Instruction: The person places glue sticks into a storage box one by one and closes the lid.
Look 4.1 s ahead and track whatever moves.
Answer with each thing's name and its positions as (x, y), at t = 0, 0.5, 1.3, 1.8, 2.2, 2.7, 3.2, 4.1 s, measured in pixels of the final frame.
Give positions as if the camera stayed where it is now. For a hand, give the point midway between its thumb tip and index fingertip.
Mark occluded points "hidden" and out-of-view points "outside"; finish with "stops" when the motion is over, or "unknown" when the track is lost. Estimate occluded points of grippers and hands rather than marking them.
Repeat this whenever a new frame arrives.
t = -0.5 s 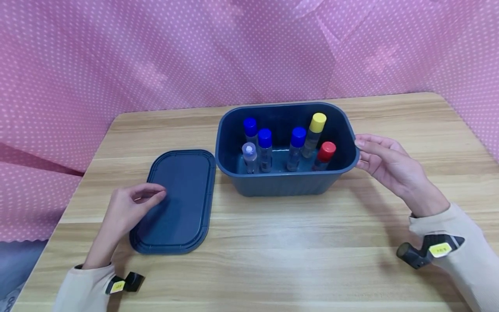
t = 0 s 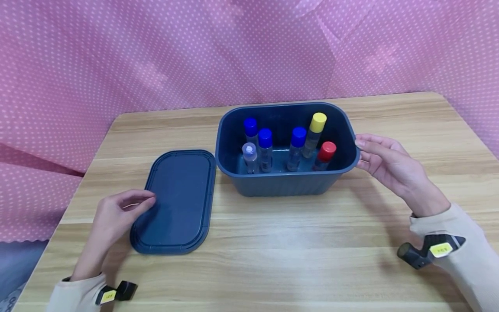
dark blue plastic lid: (176, 201) (176, 201) (176, 201) (176, 203) (180, 203) (183, 205) (179, 203) (168, 159)
left hand: (152, 198) (139, 205) (136, 217) (136, 216) (144, 217) (148, 220) (145, 216) (133, 181)

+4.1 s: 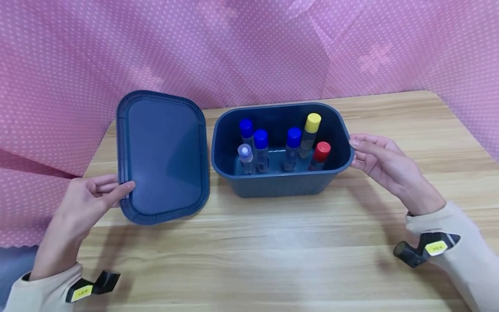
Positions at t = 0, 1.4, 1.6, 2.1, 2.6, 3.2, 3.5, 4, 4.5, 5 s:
dark blue plastic lid: (163, 158) (201, 113) (215, 113) (245, 122) (264, 133) (273, 136) (278, 138) (292, 137) (285, 138) (285, 134)
left hand: (127, 180) (162, 151) (169, 148) (190, 149) (211, 151) (222, 152) (223, 150) (196, 125) (207, 131) (208, 138)
right hand: (346, 142) (347, 143) (347, 144) (354, 138) (346, 140) (344, 138) (348, 134) (362, 131) (356, 131) (352, 118)

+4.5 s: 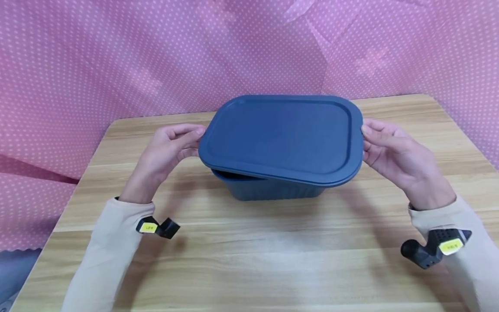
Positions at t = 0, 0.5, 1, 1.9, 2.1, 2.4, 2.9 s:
left hand: (204, 131) (205, 138) (206, 142) (209, 144) (215, 128) (237, 124) unknown
right hand: (353, 130) (350, 118) (338, 120) (336, 125) (331, 116) (308, 119) unknown

